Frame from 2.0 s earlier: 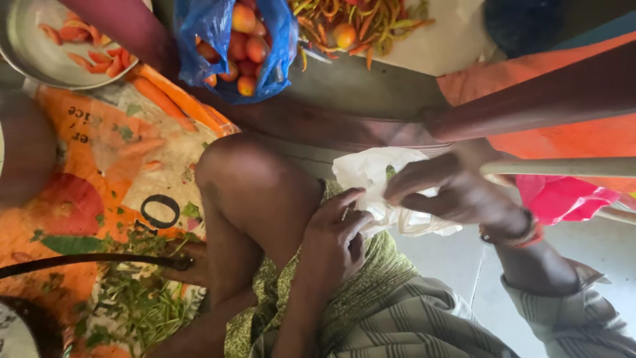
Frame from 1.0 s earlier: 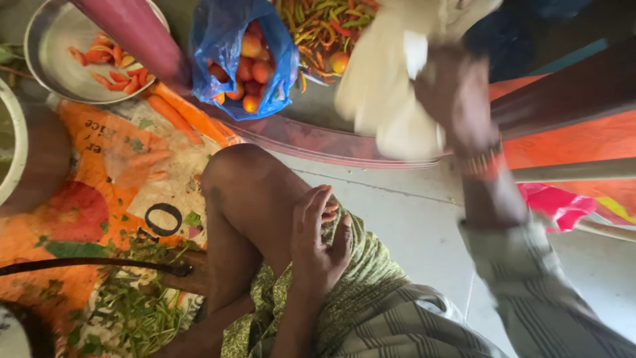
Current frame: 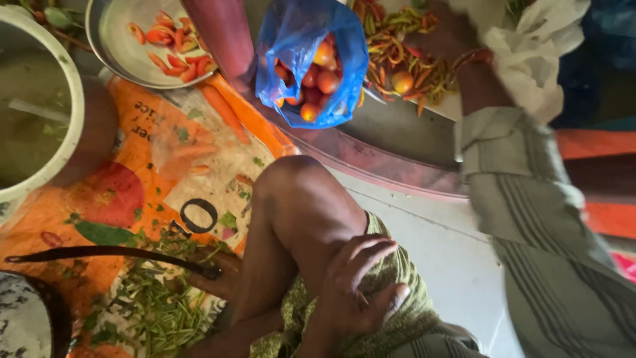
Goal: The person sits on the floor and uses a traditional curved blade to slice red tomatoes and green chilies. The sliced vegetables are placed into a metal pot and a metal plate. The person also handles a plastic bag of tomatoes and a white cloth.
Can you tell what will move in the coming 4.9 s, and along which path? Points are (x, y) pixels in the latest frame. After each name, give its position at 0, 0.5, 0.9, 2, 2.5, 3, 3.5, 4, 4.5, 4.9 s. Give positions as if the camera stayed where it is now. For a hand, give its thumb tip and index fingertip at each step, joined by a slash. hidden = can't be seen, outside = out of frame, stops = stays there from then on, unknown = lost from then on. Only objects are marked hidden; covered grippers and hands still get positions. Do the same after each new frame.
large handful of red and green chilies: (409, 42) (400, 38) (426, 13) (122, 219) (119, 245) (145, 216) (91, 273) stops
small bunch of green and red chilies: hidden hidden hidden hidden hidden hidden (174, 208) (185, 227) (179, 224) (165, 246)
left hand: (405, 286)/(393, 245) (405, 288)/(393, 246) (405, 301)/(391, 258) (241, 354)/(212, 317) (235, 329)/(213, 307) (171, 319)/(159, 303) (158, 263)/(155, 239) (163, 241)/(173, 231) (152, 251)/(164, 239) (150, 255)/(157, 245)
right hand: (405, 45)/(430, 5) (396, 65)/(406, 20) (436, 25)/outside (215, 158)/(203, 139) (220, 154)/(201, 140) (200, 148)/(183, 134) (186, 215)/(174, 198) (188, 238)/(171, 226) (194, 176)/(185, 163) (154, 259)/(137, 250)

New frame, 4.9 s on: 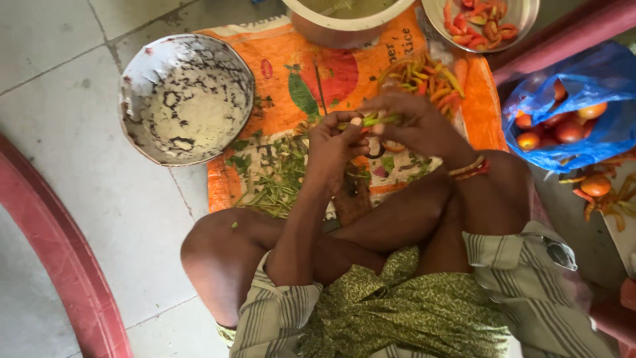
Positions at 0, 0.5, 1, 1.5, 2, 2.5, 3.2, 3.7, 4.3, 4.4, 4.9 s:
small bunch of green and red chilies: (368, 122) (341, 121) (338, 118) (331, 117) (329, 106) (328, 119) outside stops
small bunch of red and yellow chilies: hidden hidden hidden hidden hidden hidden hidden hidden (403, 115) (399, 113) (388, 102)
left hand: (358, 118)/(360, 116) (343, 125)/(336, 110) (344, 122)/(336, 108) (326, 115)/(325, 109) (325, 107)/(322, 103) (303, 116)/(304, 116) (313, 108)/(309, 104) (366, 124)/(361, 119) (425, 140)/(406, 92) (410, 126)/(401, 97) (376, 106)/(374, 96)
right hand: (375, 124)/(366, 107) (357, 119)/(349, 112) (352, 115)/(343, 104) (346, 125)/(342, 109) (339, 108)/(338, 98) (350, 109)/(350, 108) (433, 116)/(423, 92) (459, 98)/(456, 83) (418, 108)/(411, 95) (417, 101)/(409, 91) (424, 118)/(426, 79)

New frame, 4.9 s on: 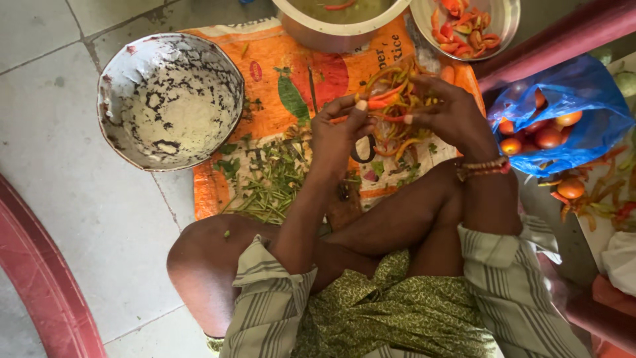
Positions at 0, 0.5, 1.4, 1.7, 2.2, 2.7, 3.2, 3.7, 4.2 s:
small bunch of red and yellow chilies: (372, 103) (377, 105) (372, 119) (351, 117) (323, 124) (319, 111) (319, 118) (323, 122) outside
left hand: (360, 107)/(358, 97) (357, 103)/(365, 100) (355, 128)/(365, 93) (334, 131)/(347, 107) (326, 125)/(324, 117) (316, 111)/(310, 105) (312, 116)/(311, 115) (302, 125)/(301, 125) outside
right hand: (407, 120)/(407, 82) (384, 107)/(376, 93) (373, 119)/(362, 114) (357, 113)/(347, 114) (336, 111)/(335, 118) (327, 113)/(323, 103) (328, 116)/(326, 112) (345, 117)/(342, 118) (427, 6)/(423, 4)

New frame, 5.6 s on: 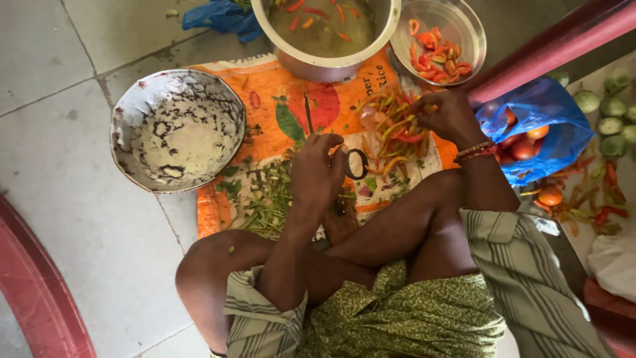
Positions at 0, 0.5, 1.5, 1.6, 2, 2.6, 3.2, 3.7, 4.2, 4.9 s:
small bunch of red chilies: hidden (431, 96) (388, 121) (389, 120) (391, 127) (391, 129) (334, 152) (312, 137) (318, 153) (314, 21)
left hand: (344, 149)/(338, 142) (349, 149)/(344, 139) (395, 134)/(393, 130) (390, 135)/(378, 114) (387, 128)/(391, 126) (388, 130)/(392, 130) (342, 153)/(336, 147) (312, 137)/(313, 137) (312, 165)/(312, 162) (298, 93)/(285, 79)
right hand: (418, 120)/(415, 110) (435, 111)/(433, 94) (404, 116)/(408, 107) (403, 125)/(407, 110) (403, 138)/(399, 122) (416, 116)/(413, 94) (356, 158)/(350, 145) (328, 135)/(324, 128) (338, 149)/(336, 145) (419, 86)/(420, 81)

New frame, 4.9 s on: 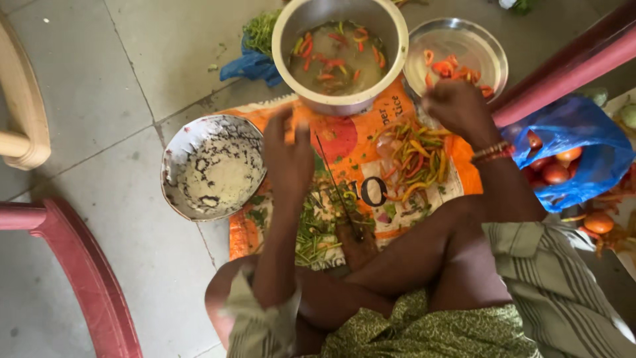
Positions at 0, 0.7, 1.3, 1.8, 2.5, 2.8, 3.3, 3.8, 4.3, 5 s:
small bunch of orange chilies: hidden hidden (431, 128) (381, 182) (368, 183) (371, 188) (355, 198) (337, 187) (326, 173) (328, 125)
left hand: (303, 122)/(292, 110) (341, 163)/(338, 157) (340, 167)/(335, 161) (377, 190)/(383, 181) (362, 186)/(354, 177) (366, 189)/(354, 164) (358, 205)/(362, 189) (337, 184)/(335, 181) (317, 170)/(318, 171) (294, 137)/(292, 129)
right hand: (428, 104)/(430, 99) (407, 153)/(415, 134) (430, 140)/(430, 133) (383, 176)/(380, 168) (373, 183)/(359, 184) (370, 177)/(357, 181) (360, 211)/(342, 197) (345, 185)/(337, 178) (332, 170)/(328, 166) (367, 116)/(364, 122)

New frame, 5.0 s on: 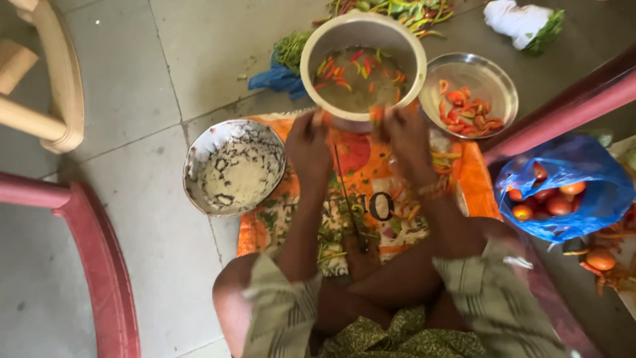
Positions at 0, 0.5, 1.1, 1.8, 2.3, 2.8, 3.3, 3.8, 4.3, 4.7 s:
small bunch of orange chilies: (350, 116) (357, 83) (357, 83) hidden hidden hidden hidden hidden hidden hidden
small bunch of yellow-orange chilies: hidden hidden hidden (436, 167) (401, 168) (395, 174) (400, 177) (384, 180) (357, 165) (346, 164)
left hand: (319, 121)/(319, 114) (318, 150)/(318, 148) (344, 149)/(339, 146) (388, 177)/(382, 159) (380, 170)/(384, 161) (387, 175)/(382, 155) (391, 184)/(393, 175) (381, 178)/(377, 168) (349, 166)/(346, 158) (339, 163)/(338, 161)
right hand: (386, 113)/(382, 119) (439, 170)/(451, 156) (444, 167)/(449, 153) (443, 164)/(440, 149) (419, 171)/(417, 157) (407, 169)/(406, 163) (402, 157)/(389, 161) (384, 169)/(383, 148) (359, 165)/(356, 158) (353, 164)/(352, 160)

